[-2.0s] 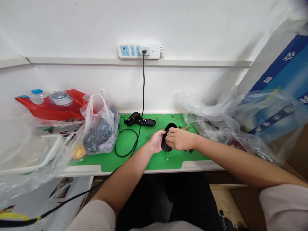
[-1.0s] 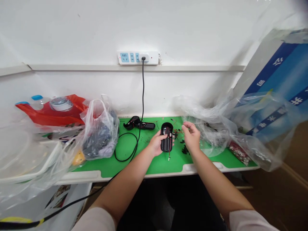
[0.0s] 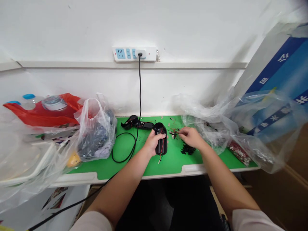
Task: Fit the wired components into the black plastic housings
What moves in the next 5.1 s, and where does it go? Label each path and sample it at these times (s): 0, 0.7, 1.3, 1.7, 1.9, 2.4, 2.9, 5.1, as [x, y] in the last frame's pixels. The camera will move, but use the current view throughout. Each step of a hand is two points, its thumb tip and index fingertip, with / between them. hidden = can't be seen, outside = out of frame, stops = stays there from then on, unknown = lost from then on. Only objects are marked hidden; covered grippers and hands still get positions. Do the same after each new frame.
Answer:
black plastic housing with wires: [145, 125] [145, 125] [145, 125] [145, 125] [145, 125] [145, 125] [145, 125] [166, 137]
small black component: [178, 132] [169, 134] [169, 136] [166, 135] [167, 137] [166, 138] hidden hidden
left hand: [165, 135]/[161, 132] [167, 135]/[162, 130] [167, 137]/[162, 126] [166, 136]/[160, 125] [165, 136]/[161, 126] [165, 138]/[161, 128] [170, 139]/[167, 132] unknown
right hand: [179, 136]/[180, 136] [172, 136]/[170, 133] [170, 137]/[170, 136] [167, 138]/[169, 146] [167, 140]/[164, 143] [167, 142]/[162, 141] [171, 133]/[167, 124] [163, 146]/[172, 130]

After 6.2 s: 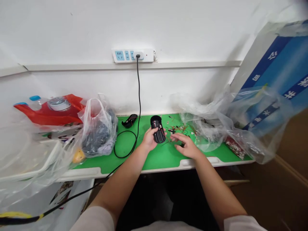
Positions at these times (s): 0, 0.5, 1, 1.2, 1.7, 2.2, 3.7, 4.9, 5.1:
black plastic housing with wires: [158, 129] [156, 129] [155, 132] [156, 133] [159, 136] [158, 135] [161, 138] stops
left hand: [158, 129]/[160, 126] [157, 128]/[158, 126] [159, 129]/[156, 127] [160, 131]/[157, 128] [163, 135]/[160, 129] [162, 133]/[158, 128] [165, 136]/[162, 128] [166, 139]/[163, 128] [166, 139]/[163, 129]
right hand: [176, 145]/[170, 136] [173, 142]/[169, 139] [167, 149]/[162, 144] [181, 137]/[179, 132] [180, 135]/[181, 136] [168, 136]/[167, 134] [169, 137]/[169, 134] [167, 142]/[164, 143] [167, 143]/[165, 144]

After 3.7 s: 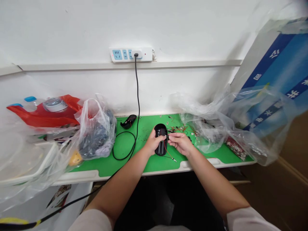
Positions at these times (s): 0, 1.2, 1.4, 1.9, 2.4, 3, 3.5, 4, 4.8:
black plastic housing with wires: [161, 139] [162, 140] [162, 141] [160, 140] [167, 141] [143, 188] hidden hidden hidden
black plastic housing with wires: [128, 121] [128, 121] [128, 121] [128, 121] [128, 121] [128, 121] [128, 124] [154, 121] [166, 132]
left hand: [165, 137]/[161, 129] [165, 140]/[163, 129] [165, 140]/[163, 130] [164, 138]/[161, 130] [174, 153]/[172, 139] [143, 201]/[141, 177] unknown
right hand: [169, 138]/[169, 135] [167, 143]/[164, 145] [166, 144]/[164, 145] [168, 137]/[165, 132] [170, 139]/[168, 130] [151, 142]/[147, 147] [126, 132]/[122, 129] [153, 118]/[155, 115] [166, 133]/[165, 130]

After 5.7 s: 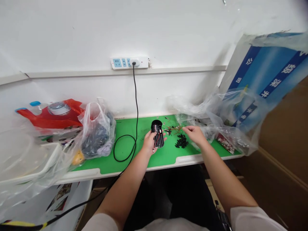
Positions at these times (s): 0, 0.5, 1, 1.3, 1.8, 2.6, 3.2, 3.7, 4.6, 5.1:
black plastic housing with wires: [157, 133] [157, 134] [157, 138] [158, 139] [160, 140] [160, 140] [160, 142] [159, 140] [167, 145] [167, 149]
small black component: hidden hidden [166, 130] [165, 136] [165, 136] [164, 136] [164, 139] [164, 137] hidden hidden
left hand: [157, 132]/[158, 129] [157, 132]/[158, 129] [161, 134]/[159, 131] [162, 135]/[158, 131] [163, 137]/[159, 129] [163, 137]/[158, 129] [163, 139]/[159, 130] [163, 137]/[160, 131] [172, 154]/[171, 141] [172, 158]/[164, 141]
right hand: [183, 128]/[182, 131] [179, 136]/[180, 137] [169, 134]/[169, 131] [167, 136]/[166, 133] [167, 137]/[166, 135] [165, 138]/[165, 144] [165, 142]/[163, 145] [165, 139]/[161, 138] [167, 143]/[167, 133] [177, 149]/[169, 138]

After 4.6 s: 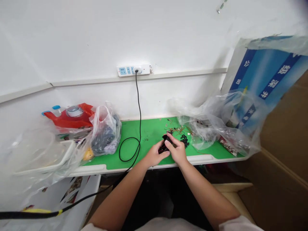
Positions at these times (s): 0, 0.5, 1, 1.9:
black plastic housing with wires: [166, 144] [165, 148] [161, 148] [156, 152]
left hand: [171, 153]/[170, 141] [170, 157]/[163, 140] [163, 157]/[157, 140] [158, 158]/[154, 146]
right hand: [166, 142]/[166, 134] [174, 147]/[166, 138] unknown

